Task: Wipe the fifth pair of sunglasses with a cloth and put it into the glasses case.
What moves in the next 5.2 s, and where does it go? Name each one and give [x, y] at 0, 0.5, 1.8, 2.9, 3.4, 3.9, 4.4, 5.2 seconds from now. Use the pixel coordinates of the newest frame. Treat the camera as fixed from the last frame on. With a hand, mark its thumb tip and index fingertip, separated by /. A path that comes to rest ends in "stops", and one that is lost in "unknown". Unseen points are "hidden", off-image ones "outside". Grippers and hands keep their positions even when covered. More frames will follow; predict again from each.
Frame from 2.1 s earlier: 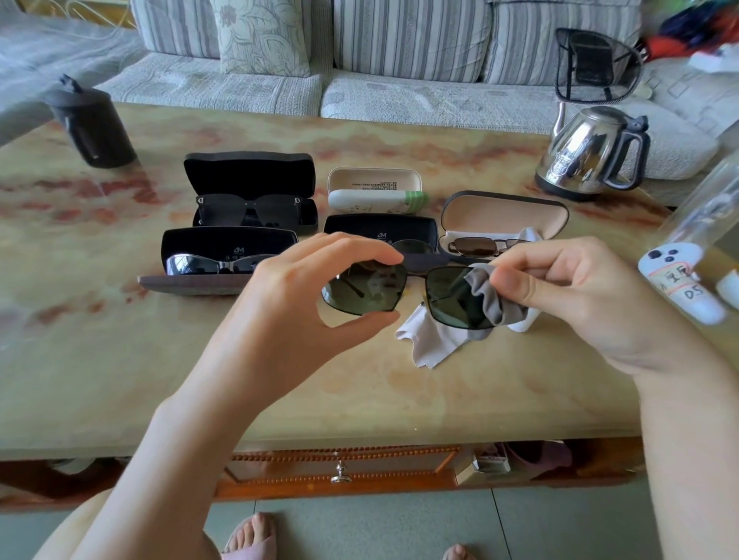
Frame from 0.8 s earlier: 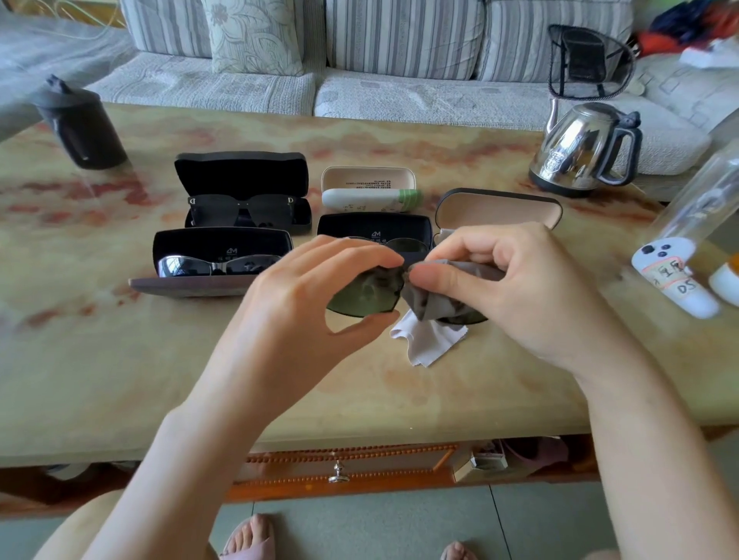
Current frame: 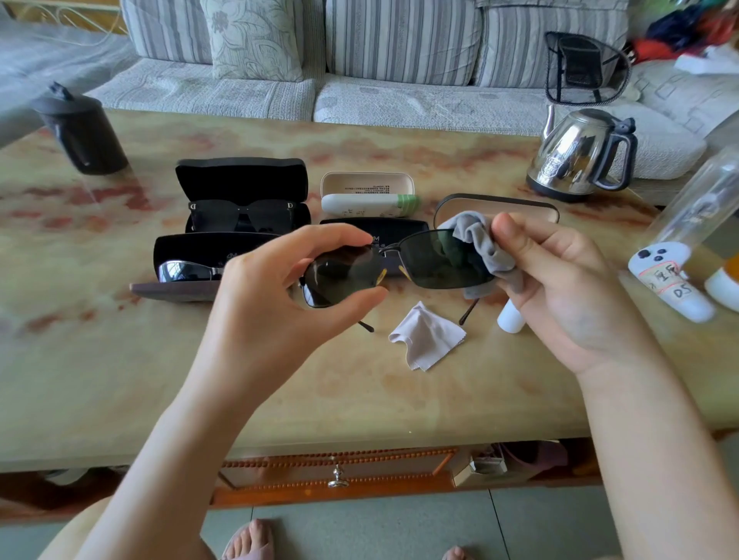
green-lensed metal-frame sunglasses: [390, 261] [360, 268] [395, 285] [389, 281] [401, 284] [384, 312] [384, 346] [372, 320]
gray cleaning cloth: [485, 246] [439, 219] [426, 234] [434, 227] [458, 226] [463, 207] [420, 318] [435, 273]
left hand: [390, 296]/[377, 237] [358, 250]/[376, 285] [392, 270]/[413, 287] [382, 269]/[400, 301] [395, 275]/[411, 309] [383, 294]/[382, 334] [406, 333]/[394, 358] [372, 297]/[363, 333]
right hand: [500, 222]/[468, 251] [449, 186]/[427, 200] [411, 229]/[430, 198] [427, 228]/[434, 204] [457, 212]/[441, 207] [473, 195]/[449, 206] [389, 335]/[389, 338] [433, 275]/[418, 287]

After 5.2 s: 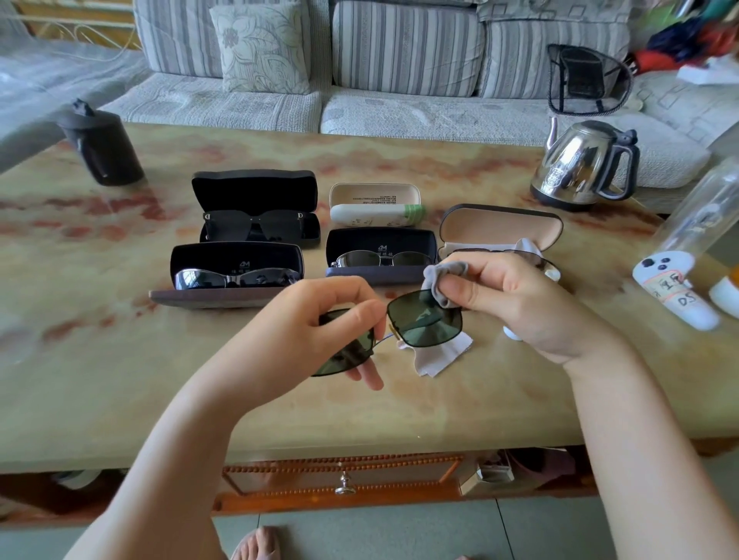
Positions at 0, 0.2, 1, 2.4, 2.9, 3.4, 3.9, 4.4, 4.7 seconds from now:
green-lensed metal-frame sunglasses: [383, 327] [367, 300] [360, 278] [381, 286] [357, 280] [355, 279] [383, 285] stops
gray cleaning cloth: [443, 282] [464, 258] hidden hidden hidden [453, 317] [453, 317] hidden hidden
pale lilac cleaning cloth: [439, 352] [439, 352] [423, 344] [413, 318] [388, 306] [418, 294] [478, 325] [393, 334] [391, 336]
left hand: [383, 305]/[375, 339] [358, 277]/[359, 312] [347, 260]/[374, 275] [422, 310]/[399, 288] [378, 288]/[371, 286] [375, 286]/[370, 286] [365, 279]/[395, 286] [395, 297]/[421, 296] [384, 289]/[415, 289]
right hand: [441, 283]/[427, 294] [456, 244]/[445, 258] [410, 320]/[418, 312] [406, 266]/[406, 286] [413, 318]/[400, 285] [465, 270]/[454, 272] [466, 279]/[458, 294] [394, 278]/[366, 310] [396, 310]/[403, 276]

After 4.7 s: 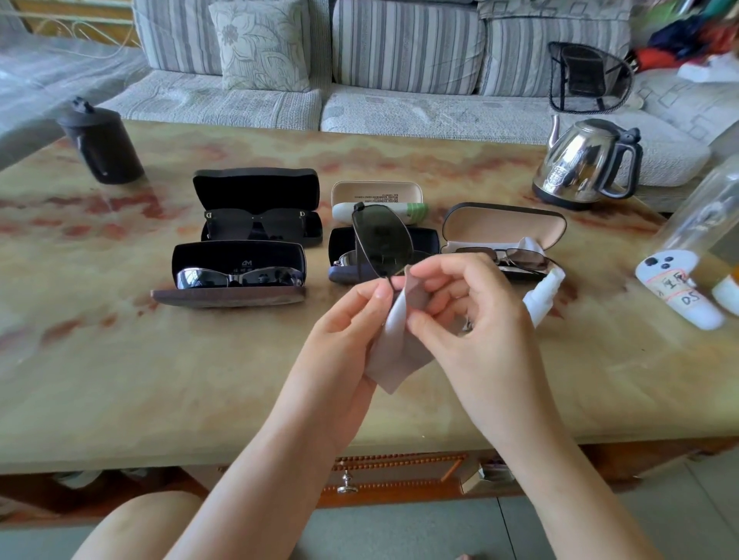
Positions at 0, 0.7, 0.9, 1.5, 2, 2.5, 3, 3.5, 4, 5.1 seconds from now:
green-lensed metal-frame sunglasses: [393, 282] [410, 274] [411, 278] [409, 268] [411, 272] [405, 273] [411, 259] [412, 268] [405, 269] [408, 258]
pale lilac cleaning cloth: [401, 337] [413, 330] [413, 324] [423, 335] [422, 323] [414, 324] [413, 309] [426, 323] [421, 325] [416, 312]
left hand: [390, 289]/[420, 288] [403, 294]/[431, 285] [404, 291]/[432, 285] [407, 288]/[430, 281] [405, 294]/[429, 289] [408, 292]/[418, 291] [383, 277]/[415, 281] [414, 293]/[429, 284] [409, 283]/[427, 279] [391, 268]/[401, 310]
right hand: [401, 310]/[409, 275] [411, 309]/[395, 310] [426, 284]/[400, 309] [422, 294]/[401, 309] [418, 286]/[399, 309] [408, 301]/[402, 311] [425, 282]/[398, 295] [423, 291]/[403, 303] [417, 297]/[404, 311] [431, 276]/[390, 284]

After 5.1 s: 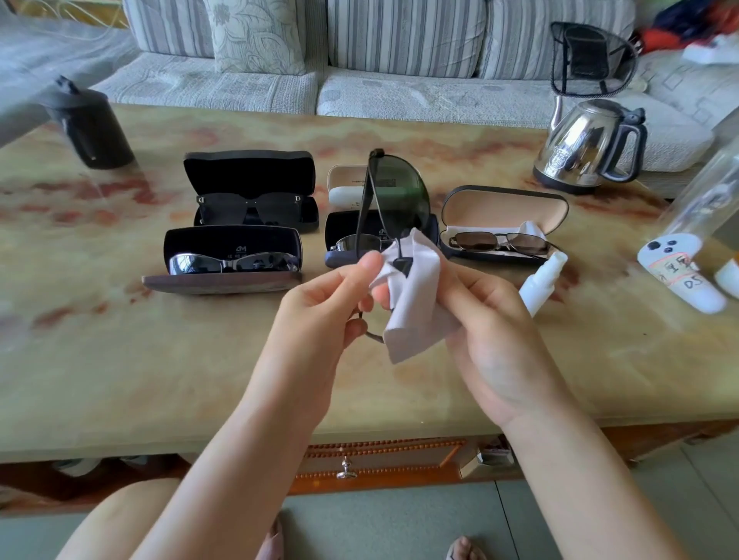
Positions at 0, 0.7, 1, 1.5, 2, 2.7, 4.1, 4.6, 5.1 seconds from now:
green-lensed metal-frame sunglasses: [406, 239] [404, 255] [403, 253] [387, 242] [420, 249] [403, 249] [388, 246] [386, 248] [406, 253]
pale lilac cleaning cloth: [415, 294] [416, 308] [415, 309] [413, 314] [424, 308] [435, 301] [419, 315] stops
left hand: [389, 250]/[399, 293] [403, 262]/[421, 275] [401, 268]/[414, 278] [386, 251]/[402, 257] [414, 266]/[426, 277] [405, 253]/[420, 265] [393, 242]/[413, 259] [385, 248]/[404, 260] [404, 264]/[425, 273]
right hand: [431, 257]/[387, 266] [431, 252]/[392, 287] [423, 286]/[390, 291] [403, 313]/[384, 309] [409, 286]/[403, 303] [434, 273]/[429, 301] [425, 292]/[404, 300] [399, 307]/[395, 315] [409, 288]/[390, 286]

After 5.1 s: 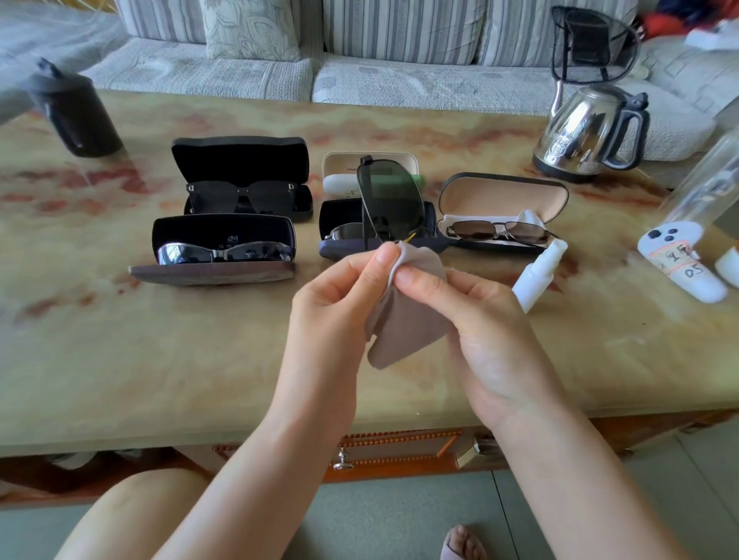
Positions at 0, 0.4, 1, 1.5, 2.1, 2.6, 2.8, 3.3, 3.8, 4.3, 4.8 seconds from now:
green-lensed metal-frame sunglasses: [401, 240] [395, 241] [399, 240] [377, 239] [401, 243] [384, 243] [370, 240] [361, 236] [408, 244] stops
pale lilac cleaning cloth: [409, 305] [403, 312] [412, 302] [408, 308] [414, 304] [415, 300] [410, 310] [401, 330] [425, 306] [429, 303] [421, 301]
left hand: [398, 251]/[421, 261] [391, 254]/[413, 255] [401, 251]/[424, 257] [370, 242]/[398, 245] [400, 255]/[426, 259] [376, 244]/[406, 243] [360, 239]/[390, 241] [347, 235]/[382, 236] [408, 251]/[427, 257] [405, 252]/[428, 254] [399, 252]/[421, 253]
right hand: [403, 275]/[384, 275] [398, 287]/[377, 284] [411, 268]/[386, 266] [382, 316]/[381, 310] [401, 276]/[391, 276] [428, 252]/[392, 294] [426, 270]/[389, 305] [390, 326]/[377, 333] [406, 271]/[398, 275] [426, 276]/[407, 284] [418, 275]/[398, 283]

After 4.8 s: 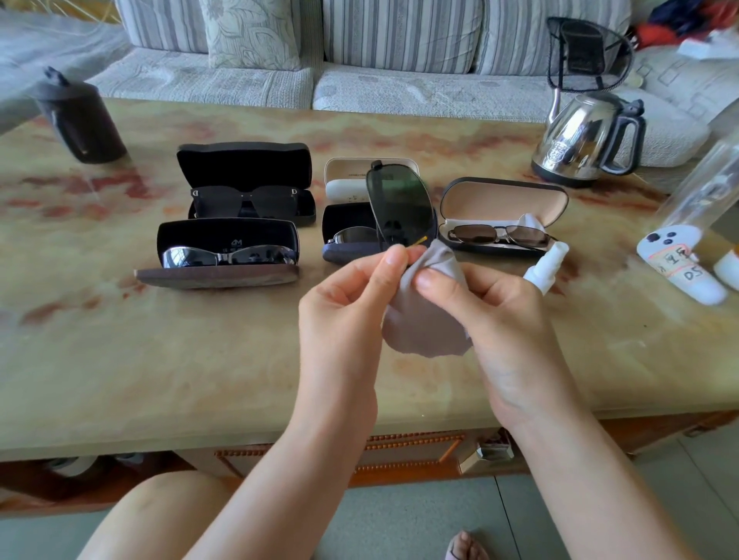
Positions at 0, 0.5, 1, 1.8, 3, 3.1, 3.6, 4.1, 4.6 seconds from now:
green-lensed metal-frame sunglasses: [411, 245] [408, 243] [403, 250] [391, 247] [415, 241] [413, 241] [385, 236] [372, 231] [392, 242]
pale lilac cleaning cloth: [427, 301] [428, 298] [434, 299] [474, 283] [455, 282] [454, 284] [437, 304] [426, 312] [445, 310]
left hand: [405, 252]/[426, 254] [401, 249]/[422, 252] [395, 250]/[426, 256] [375, 248]/[401, 244] [406, 243]/[424, 242] [403, 242]/[421, 244] [370, 236]/[397, 232] [352, 233]/[374, 224] [383, 240]/[409, 243]
right hand: [424, 275]/[403, 283] [409, 270]/[407, 283] [441, 266]/[430, 312] [483, 242]/[460, 278] [447, 261]/[437, 283] [442, 263]/[441, 284] [439, 293]/[424, 303] [423, 307]/[412, 307] [440, 291]/[422, 300]

